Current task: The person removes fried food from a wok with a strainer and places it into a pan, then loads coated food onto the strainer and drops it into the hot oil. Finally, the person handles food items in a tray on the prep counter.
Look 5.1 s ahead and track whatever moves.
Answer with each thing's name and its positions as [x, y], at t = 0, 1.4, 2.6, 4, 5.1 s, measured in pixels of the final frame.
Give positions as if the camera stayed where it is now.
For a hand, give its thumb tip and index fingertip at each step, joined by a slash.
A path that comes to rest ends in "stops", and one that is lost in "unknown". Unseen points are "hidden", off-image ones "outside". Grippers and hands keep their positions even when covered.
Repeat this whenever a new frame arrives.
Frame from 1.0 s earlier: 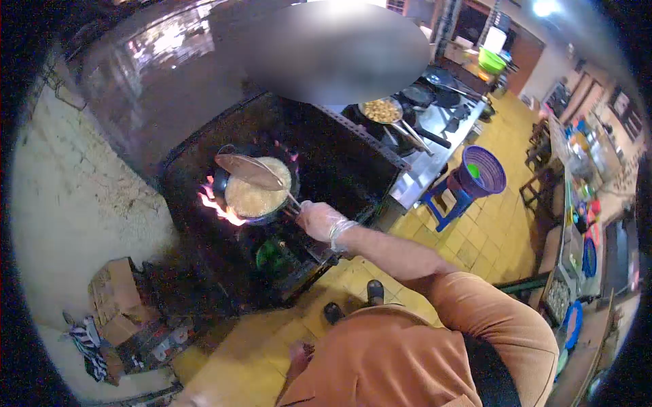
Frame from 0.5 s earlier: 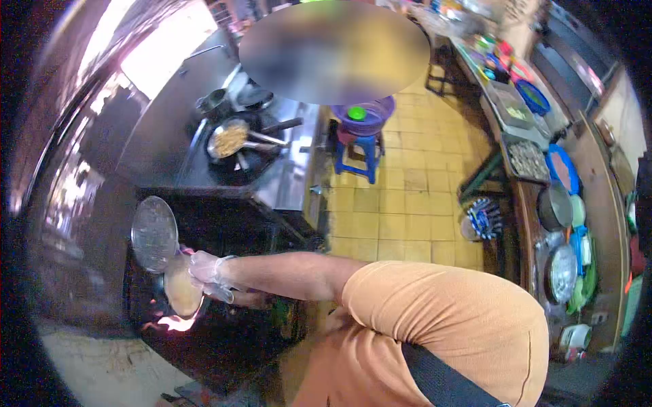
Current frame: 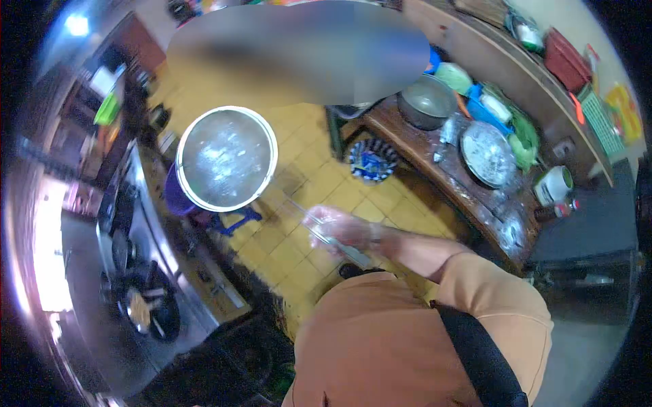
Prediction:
long-handled metal mesh strainer: [228, 161] [498, 154] stops
left hand: [290, 339]/[300, 342] [223, 285]/[229, 288] [248, 117]/[251, 122] [253, 120]/[255, 123] [205, 109]/[213, 113]
right hand: [319, 234]/[307, 224] [315, 113]/[319, 112] [378, 184]/[375, 185] [415, 210]/[412, 212] [305, 121]/[308, 126]

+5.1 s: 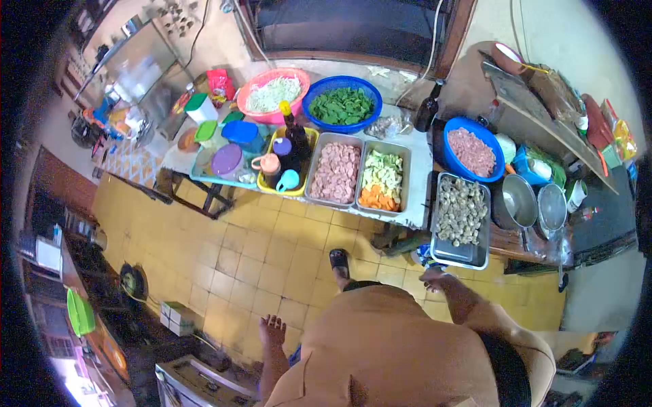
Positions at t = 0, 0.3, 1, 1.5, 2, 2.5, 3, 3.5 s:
left hand: [258, 319]/[268, 314] [234, 318]/[244, 316] [266, 215]/[268, 219] [336, 255]/[336, 259] [443, 255]/[441, 257] [434, 254]/[433, 251] [486, 198]/[488, 192] [492, 207]/[491, 202]
right hand: [420, 279]/[422, 281] [387, 264]/[394, 270] [368, 364]/[364, 367] [385, 378]/[382, 379] [417, 395]/[414, 396] [463, 372]/[461, 372] [489, 341]/[487, 342] [486, 347]/[484, 349]

